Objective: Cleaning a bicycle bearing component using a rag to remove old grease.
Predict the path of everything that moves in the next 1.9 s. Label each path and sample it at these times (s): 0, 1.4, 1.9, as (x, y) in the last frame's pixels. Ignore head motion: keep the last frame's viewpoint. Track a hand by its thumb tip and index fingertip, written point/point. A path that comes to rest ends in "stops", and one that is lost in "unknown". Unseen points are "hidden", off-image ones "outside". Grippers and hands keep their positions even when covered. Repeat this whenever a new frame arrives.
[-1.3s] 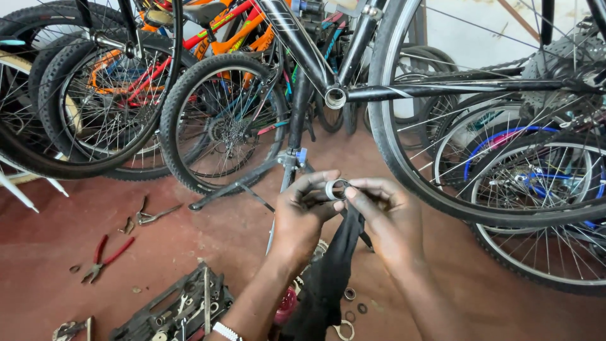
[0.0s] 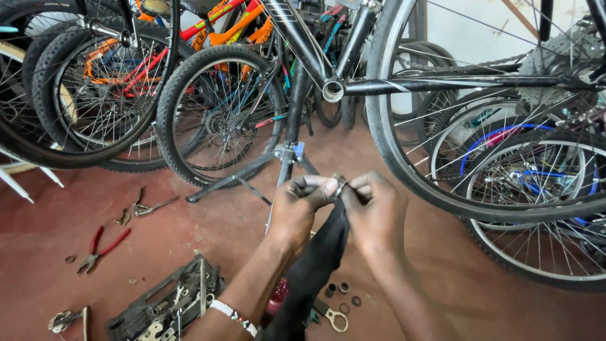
right hand: (347, 190)/(353, 189) (347, 194)/(353, 204) (333, 207)/(332, 208)

